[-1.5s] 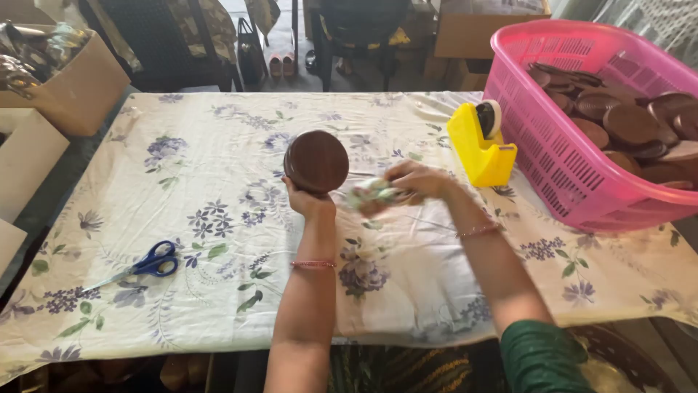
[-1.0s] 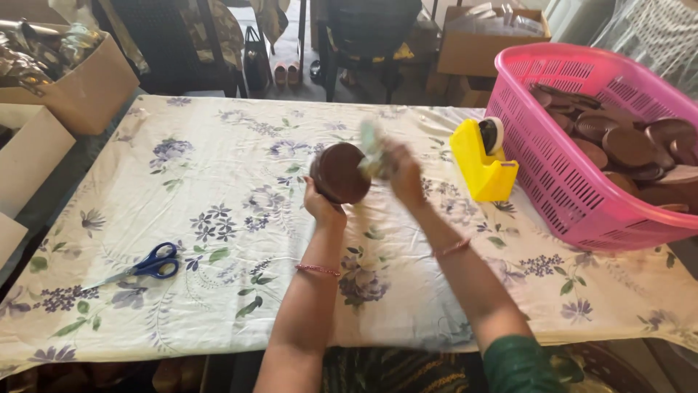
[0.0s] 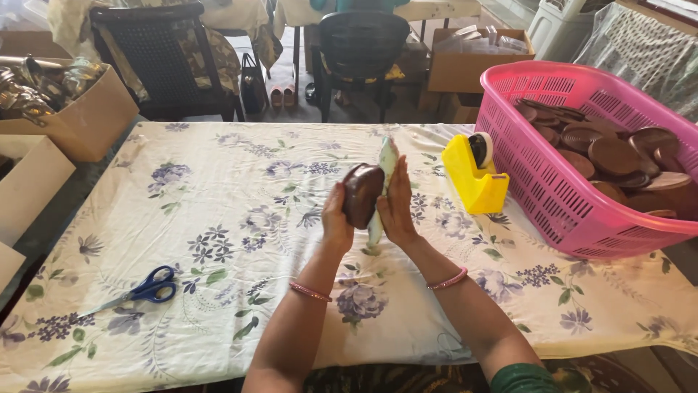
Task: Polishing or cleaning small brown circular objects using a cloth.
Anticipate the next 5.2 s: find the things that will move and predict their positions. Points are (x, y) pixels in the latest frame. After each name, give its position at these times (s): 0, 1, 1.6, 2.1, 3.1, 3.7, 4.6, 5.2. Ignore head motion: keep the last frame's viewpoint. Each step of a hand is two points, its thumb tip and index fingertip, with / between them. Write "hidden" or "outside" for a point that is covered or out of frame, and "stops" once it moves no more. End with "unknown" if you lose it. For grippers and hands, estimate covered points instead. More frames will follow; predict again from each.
round dark brown wooden piece: (362, 194) (387, 200) (370, 210) (358, 208) (364, 211) (352, 193) (361, 203) (338, 195)
pale green patterned cloth: (383, 183) (394, 181) (379, 193) (365, 190) (365, 183) (367, 193) (380, 208) (360, 183)
left hand: (337, 184)/(352, 175) (370, 198)/(379, 209) (357, 195)/(367, 197) (341, 191)/(355, 184) (361, 197)/(372, 180) (328, 187)/(349, 173) (359, 202)/(340, 184) (343, 187)/(330, 171)
right hand: (379, 197)/(395, 160) (407, 192)/(404, 169) (384, 201)/(383, 181) (359, 235)/(365, 186) (375, 219)/(364, 185) (366, 217)/(377, 179) (391, 179)/(388, 186) (351, 212)/(350, 189)

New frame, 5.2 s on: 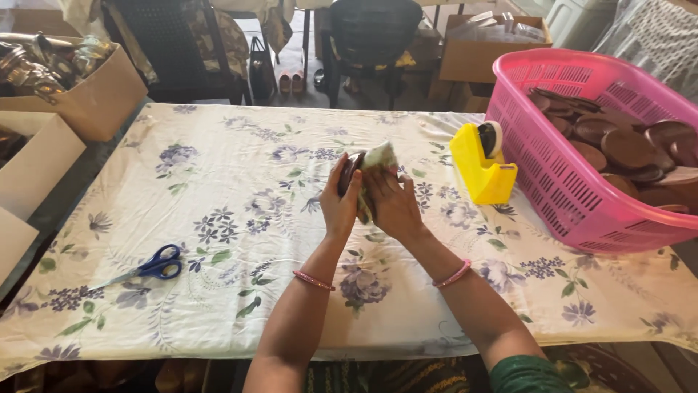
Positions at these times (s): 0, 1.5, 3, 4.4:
round dark brown wooden piece: (353, 180) (364, 184) (371, 185) (384, 187)
pale green patterned cloth: (376, 169) (385, 178) (389, 180) (377, 212)
left hand: (358, 173)/(346, 155) (371, 181)/(362, 158) (372, 184)/(368, 162) (376, 186)/(378, 165)
right hand: (366, 198)/(365, 174) (379, 200)/(373, 185) (378, 204)/(375, 193) (373, 214)/(367, 205)

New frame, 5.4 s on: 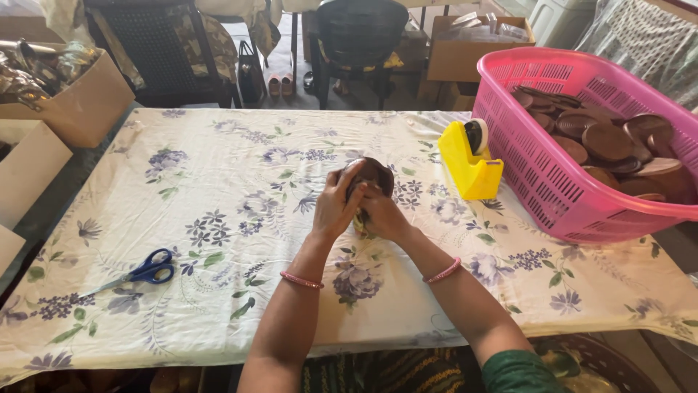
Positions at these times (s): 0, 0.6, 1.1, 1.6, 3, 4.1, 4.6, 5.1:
round dark brown wooden piece: (369, 183) (370, 192) (375, 185) (371, 186) (371, 179) (372, 184) (355, 189) (357, 173)
pale green patterned cloth: (363, 207) (377, 188) (382, 192) (373, 184) (363, 175) (373, 187) (382, 173) (383, 166)
left hand: (363, 184)/(358, 159) (367, 204)/(367, 164) (372, 198)/(365, 165) (372, 187)/(363, 163) (370, 188)/(358, 158) (368, 186)/(353, 157) (344, 184)/(339, 169) (339, 167)/(349, 172)
right hand: (360, 211)/(352, 191) (389, 180)/(387, 155) (368, 205)/(368, 182) (367, 196)/(370, 170) (368, 205)/(361, 194) (376, 196)/(371, 187) (399, 178)/(394, 164) (384, 189)/(385, 162)

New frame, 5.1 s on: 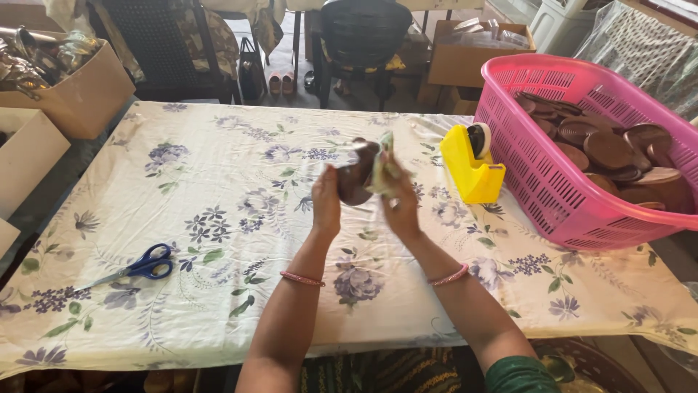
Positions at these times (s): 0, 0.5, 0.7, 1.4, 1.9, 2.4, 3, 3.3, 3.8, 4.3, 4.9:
round dark brown wooden piece: (357, 175) (353, 181) (353, 187) (372, 201) (368, 197) (376, 190) (355, 198) (350, 206) (362, 205) (363, 195) (372, 195)
pale green patterned cloth: (383, 169) (377, 171) (367, 172) (392, 168) (385, 174) (394, 183) (367, 186) (372, 194) (385, 181) (380, 193) (398, 182)
left hand: (339, 168)/(348, 173) (323, 170)/(337, 169) (326, 175)/(352, 170) (348, 181)/(360, 188) (338, 179)/(362, 187) (351, 190)/(369, 189) (321, 179)/(355, 172) (314, 180)/(346, 189) (333, 182)/(352, 195) (337, 179)/(366, 189) (347, 179)/(358, 177)
right hand: (383, 191)/(386, 165) (377, 191)/(387, 160) (355, 212)/(351, 188) (386, 191)/(410, 156) (377, 199)/(395, 159) (389, 197)/(403, 149) (348, 216)/(346, 193) (371, 199)/(387, 166) (381, 194)/(380, 171) (368, 215)/(364, 187) (405, 184)/(410, 164)

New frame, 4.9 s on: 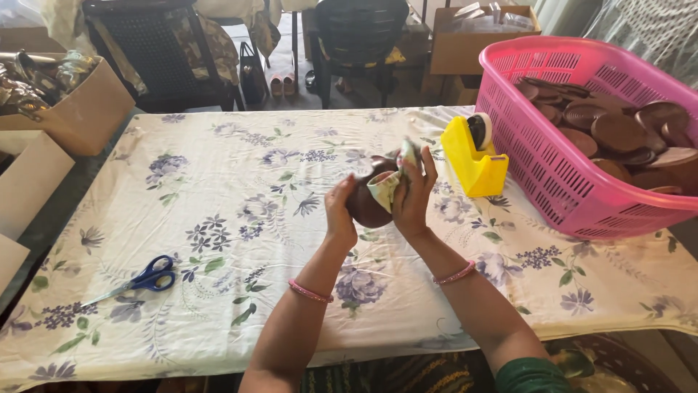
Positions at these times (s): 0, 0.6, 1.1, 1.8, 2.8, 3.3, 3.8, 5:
round dark brown wooden piece: (370, 194) (355, 182) (357, 184) (357, 189) (363, 187) (366, 177) (359, 171) (354, 183)
pale green patterned cloth: (393, 180) (373, 188) (376, 190) (406, 176) (358, 184) (359, 182) (348, 193) (366, 191)
left hand: (345, 180)/(356, 177) (304, 175)/(337, 171) (307, 177)/(342, 172) (327, 178)/(335, 174) (334, 178)/(352, 178) (329, 178)/(358, 169) (295, 181)/(336, 176) (309, 176)/(342, 175)
right hand: (401, 181)/(403, 161) (377, 188)/(394, 153) (378, 191)/(395, 153) (434, 157)/(408, 149) (358, 213)/(359, 174) (360, 209)/(364, 173) (349, 221)/(343, 214) (381, 190)/(392, 159)

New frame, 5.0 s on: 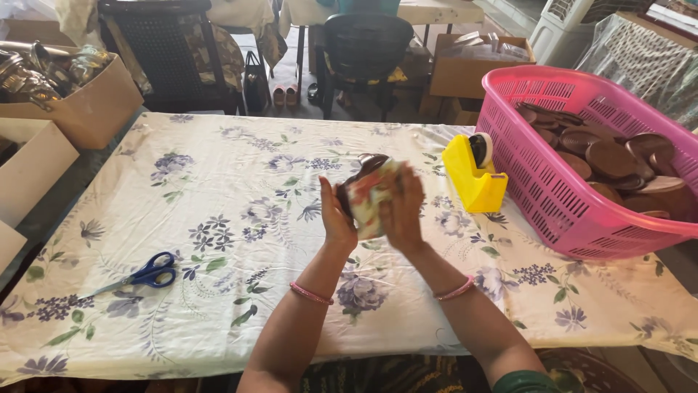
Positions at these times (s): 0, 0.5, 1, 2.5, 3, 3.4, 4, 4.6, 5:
round dark brown wooden piece: (362, 190) (371, 203) (354, 209) (366, 177) (372, 210) (360, 200) (345, 214) (356, 210) (365, 204)
pale green patterned cloth: (374, 199) (394, 196) (371, 198) (362, 187) (396, 202) (377, 200) (356, 216) (357, 215) (374, 193)
left hand: (318, 179)/(351, 182) (389, 199)/(379, 194) (351, 187)/(353, 185) (309, 178)/(340, 179) (346, 182)/(348, 189) (370, 195)/(350, 174) (345, 186)/(330, 183) (351, 192)/(343, 176) (367, 204)/(350, 177)
right hand: (389, 198)/(401, 168) (406, 183)/(410, 162) (398, 186)/(394, 176) (355, 232)/(353, 211) (406, 180)/(395, 179) (382, 192)/(389, 184) (358, 224)/(353, 199) (359, 225)/(347, 209) (369, 211)/(373, 189)

